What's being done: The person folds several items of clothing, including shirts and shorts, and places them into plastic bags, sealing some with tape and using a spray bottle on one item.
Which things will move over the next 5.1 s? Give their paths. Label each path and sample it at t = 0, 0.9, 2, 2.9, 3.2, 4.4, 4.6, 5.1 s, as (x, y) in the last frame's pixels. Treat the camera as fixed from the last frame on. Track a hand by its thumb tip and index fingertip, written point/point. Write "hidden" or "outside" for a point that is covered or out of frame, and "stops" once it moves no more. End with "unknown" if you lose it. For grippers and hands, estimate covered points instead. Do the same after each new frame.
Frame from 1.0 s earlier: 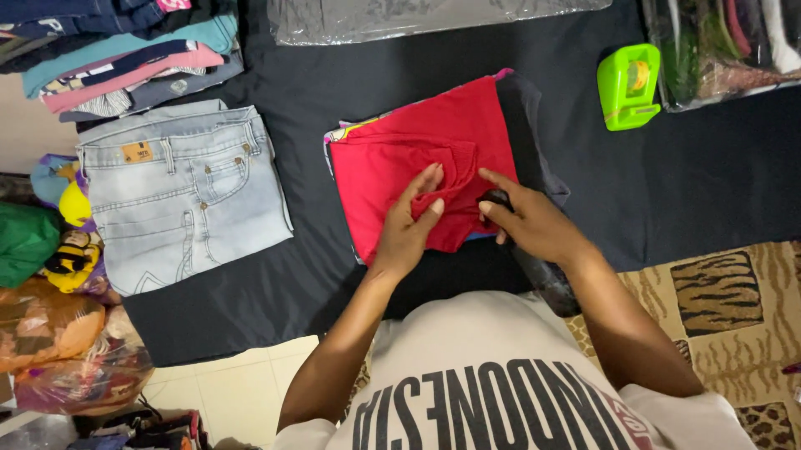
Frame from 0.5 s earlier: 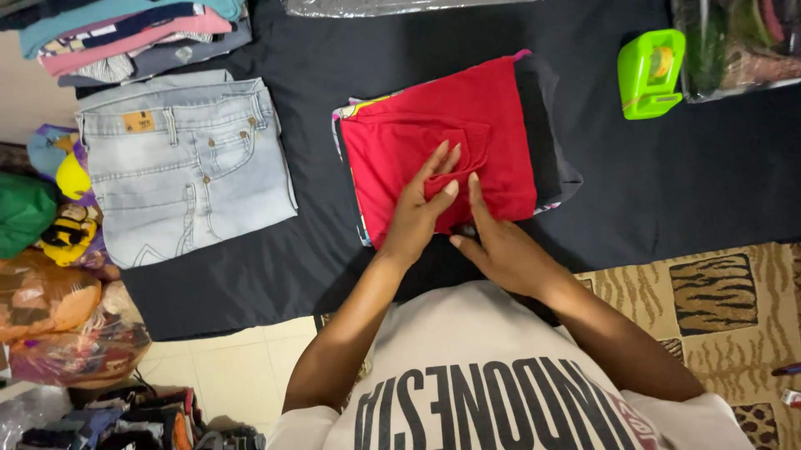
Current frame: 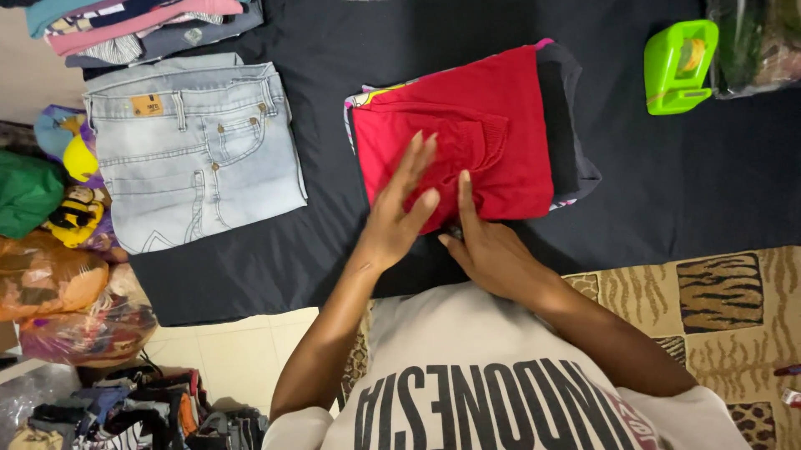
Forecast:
red shorts: (448, 162) (434, 171) (460, 164) (445, 161) (442, 166) (444, 172) (447, 166) (441, 170)
black spray bottle: (454, 233) hidden (577, 199) outside outside stops
left hand: (446, 200)/(426, 138) (404, 242)/(407, 217) (512, 169)/(505, 113) (476, 140)/(477, 92) (437, 131)/(444, 113) (401, 129)/(387, 111) (395, 121)/(378, 108) (461, 187)/(436, 129)
right hand: (452, 240)/(466, 176) (430, 253)/(423, 197) (538, 121)/(546, 73) outside (580, 66)/(592, 63) (488, 149)/(497, 122) (493, 130)/(498, 95) (437, 168)/(446, 113)

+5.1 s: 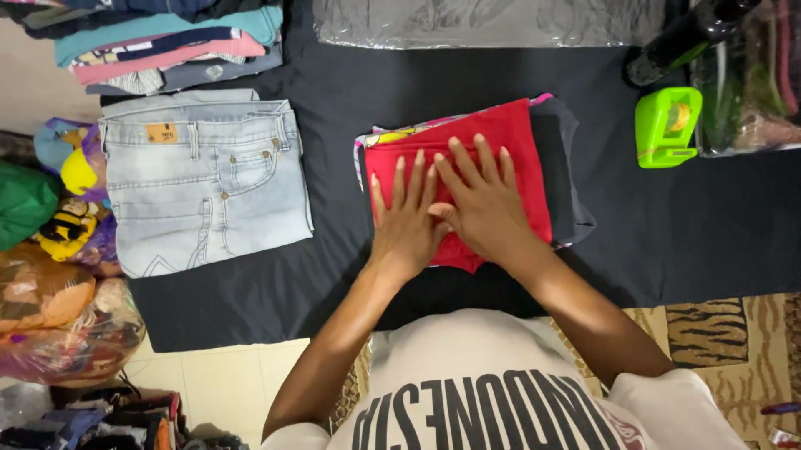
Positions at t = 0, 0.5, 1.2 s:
left hand: (454, 222)/(432, 168) (443, 206)/(416, 151) (406, 230)/(362, 190)
right hand: (432, 205)/(443, 154) (489, 155)/(509, 112) (513, 181)/(536, 141)

